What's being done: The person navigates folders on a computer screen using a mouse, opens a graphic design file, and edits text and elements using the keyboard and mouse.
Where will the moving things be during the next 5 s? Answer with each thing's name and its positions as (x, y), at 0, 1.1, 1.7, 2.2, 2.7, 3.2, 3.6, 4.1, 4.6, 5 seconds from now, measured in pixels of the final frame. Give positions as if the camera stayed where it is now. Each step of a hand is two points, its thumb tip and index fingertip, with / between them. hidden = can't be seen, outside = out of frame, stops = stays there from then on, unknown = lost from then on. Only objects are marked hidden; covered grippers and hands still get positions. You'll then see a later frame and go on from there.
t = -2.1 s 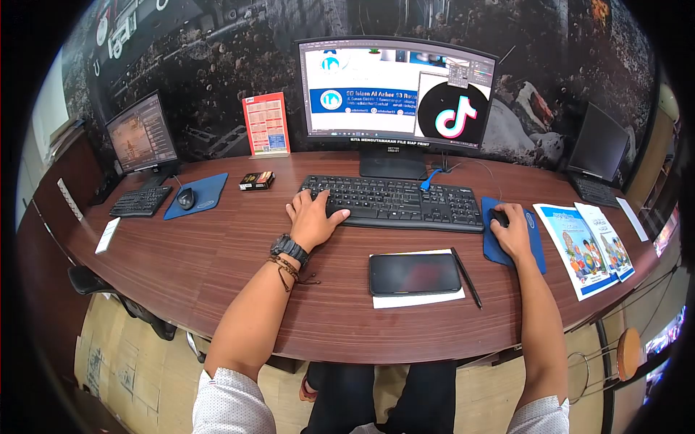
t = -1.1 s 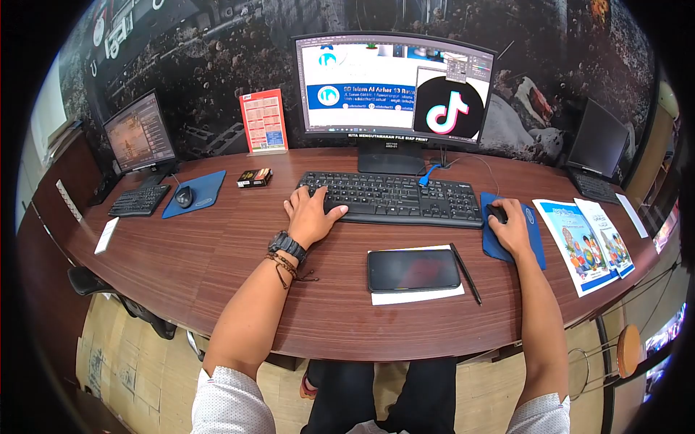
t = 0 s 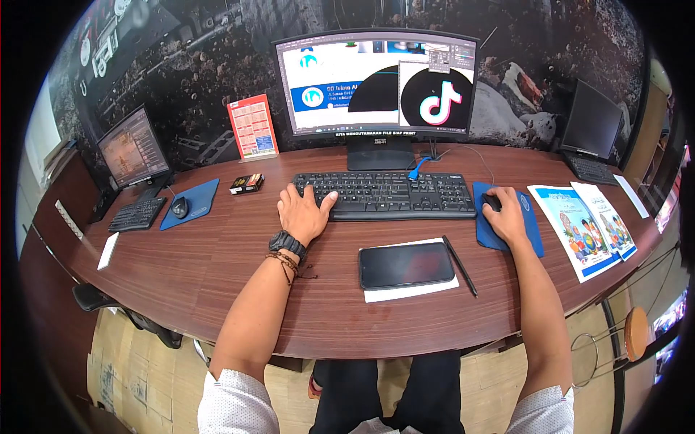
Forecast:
black wired computer mouse: (493, 203) (494, 204) (489, 204) (488, 205) (474, 211) (474, 211) (474, 211) (474, 211) (479, 200) (483, 205)
left hand: (334, 194)/(309, 190) (352, 202)/(328, 188) (329, 202)/(304, 199) (330, 202)/(304, 200) (311, 199)/(301, 191) (304, 199)/(305, 194) (305, 200)/(306, 195) (333, 200)/(306, 184) (344, 205)/(317, 187) (353, 205)/(327, 190)
right hand: (487, 206)/(491, 193) (486, 208)/(488, 194) (487, 206)/(488, 193) (486, 207)/(489, 193) (472, 199)/(469, 187) (397, 192)/(400, 188) (358, 195)/(363, 188) (391, 193)/(396, 181) (480, 195)/(484, 186) (485, 207)/(488, 194)

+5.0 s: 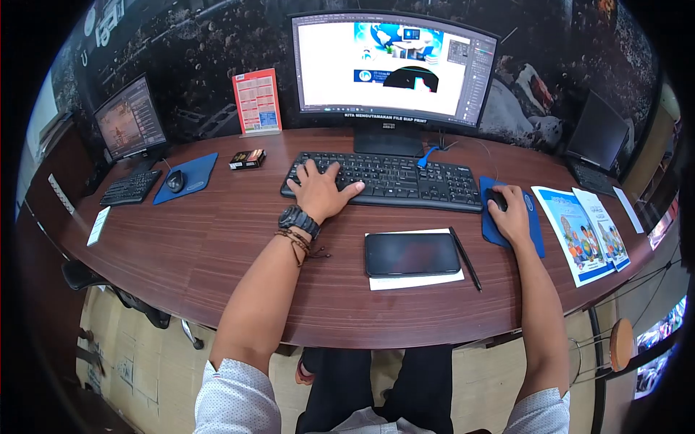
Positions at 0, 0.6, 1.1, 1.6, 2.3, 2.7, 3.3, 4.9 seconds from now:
left hand: (361, 188)/(334, 171) (343, 190)/(300, 185) (343, 192)/(300, 186) (342, 192)/(300, 186) (342, 191)/(296, 175) unknown

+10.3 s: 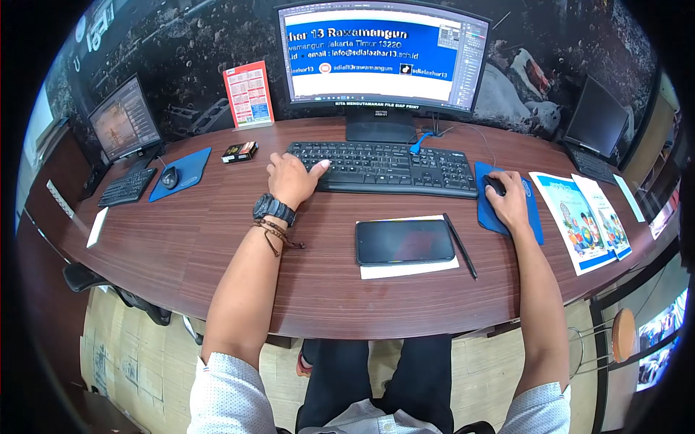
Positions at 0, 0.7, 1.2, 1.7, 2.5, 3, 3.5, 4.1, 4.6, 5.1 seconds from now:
left hand: (326, 164)/(291, 165) (327, 166)/(292, 173) (328, 166)/(293, 173) (327, 166)/(294, 176) (328, 167)/(294, 174) (329, 170)/(290, 163) (336, 176)/(294, 163) stops
right hand: (491, 189)/(493, 175) (491, 189)/(492, 176) (491, 189)/(492, 176) (491, 189)/(492, 176) (489, 188)/(490, 177) (491, 189)/(493, 176) (456, 194)/(452, 176) (449, 186)/(445, 178) (488, 188)/(492, 175) (492, 190)/(497, 174)

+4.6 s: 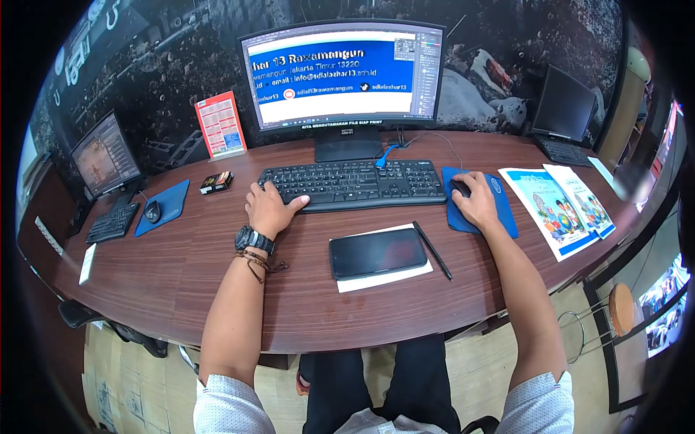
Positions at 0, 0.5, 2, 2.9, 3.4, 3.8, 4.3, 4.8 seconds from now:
left hand: (306, 200)/(268, 191) (305, 201)/(271, 190) (471, 398)/(476, 344) (416, 335)/(427, 297) (299, 191)/(266, 170) (304, 204)/(265, 179) stops

